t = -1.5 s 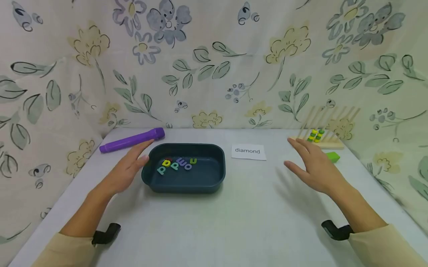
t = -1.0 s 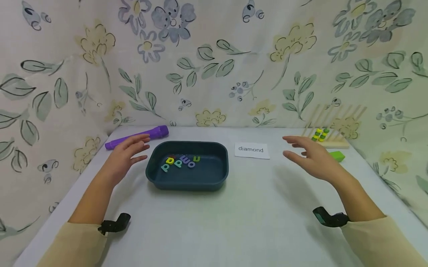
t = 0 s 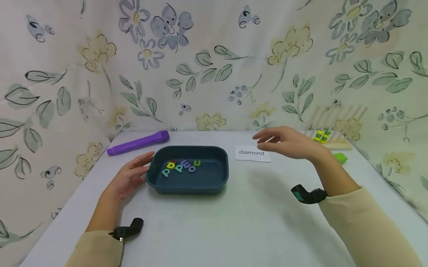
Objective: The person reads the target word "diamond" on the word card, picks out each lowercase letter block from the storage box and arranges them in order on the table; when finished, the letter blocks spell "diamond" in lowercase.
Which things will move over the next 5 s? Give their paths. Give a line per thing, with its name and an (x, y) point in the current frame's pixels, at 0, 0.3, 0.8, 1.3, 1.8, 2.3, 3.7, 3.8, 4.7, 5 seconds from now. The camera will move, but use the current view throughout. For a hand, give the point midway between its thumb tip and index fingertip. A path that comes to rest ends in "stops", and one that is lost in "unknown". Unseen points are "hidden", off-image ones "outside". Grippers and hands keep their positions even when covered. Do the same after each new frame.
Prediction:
right hand: (256, 144) (246, 144) (232, 141) (213, 140) (197, 142) (185, 149) (176, 166) (176, 166) (181, 173) (182, 175)

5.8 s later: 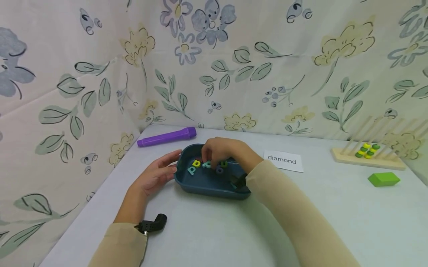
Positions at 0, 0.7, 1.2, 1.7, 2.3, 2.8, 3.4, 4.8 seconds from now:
teal lowercase letter d: (207, 165) (212, 159) (224, 151) (235, 146) (246, 147) (257, 147) (270, 158) (272, 178)
right hand: (208, 167) (213, 161) (224, 153) (229, 149) (239, 150) (251, 150) (267, 160) (270, 181)

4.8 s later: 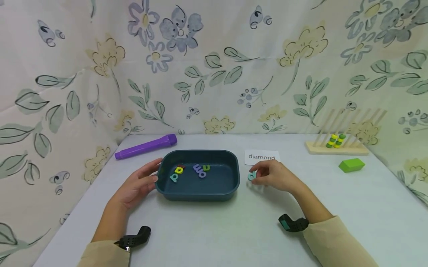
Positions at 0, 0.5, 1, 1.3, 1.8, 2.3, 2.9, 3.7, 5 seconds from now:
right hand: (252, 179) (251, 184) (250, 185) (250, 185) (251, 185) (251, 183) (252, 169) (229, 151) (195, 151)

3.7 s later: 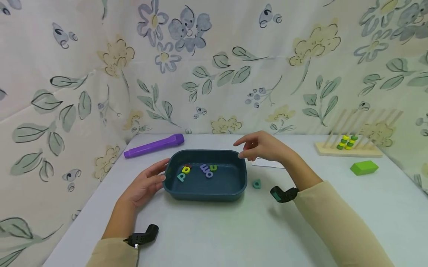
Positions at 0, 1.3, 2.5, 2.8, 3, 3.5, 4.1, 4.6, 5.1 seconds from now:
dark red lowercase letter i: (189, 165) (189, 165) (189, 165) (189, 165) (189, 165) (189, 165) (193, 169) (192, 173) (191, 174)
right hand: (236, 152) (202, 151) (191, 168) (189, 170) (190, 170) (190, 170) (195, 173) (194, 175) (191, 175)

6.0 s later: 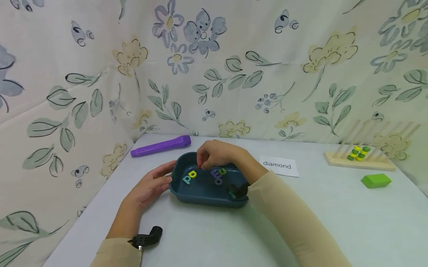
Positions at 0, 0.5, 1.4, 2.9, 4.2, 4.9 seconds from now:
dark red lowercase letter i: (199, 166) (205, 154) (221, 157) (264, 167) (285, 176) (277, 187)
right hand: (201, 169) (203, 156) (218, 161) (262, 171) (284, 179) (276, 191)

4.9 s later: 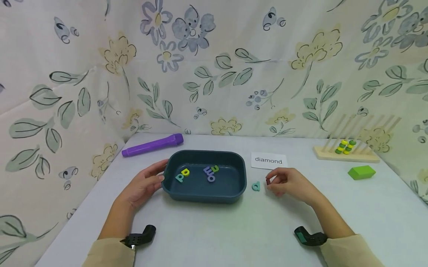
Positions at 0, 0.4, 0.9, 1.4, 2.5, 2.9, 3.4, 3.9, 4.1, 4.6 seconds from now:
right hand: (268, 185) (264, 189) (262, 189) (263, 190) (267, 181) (263, 170) (250, 160) (232, 155) (227, 154) (211, 159)

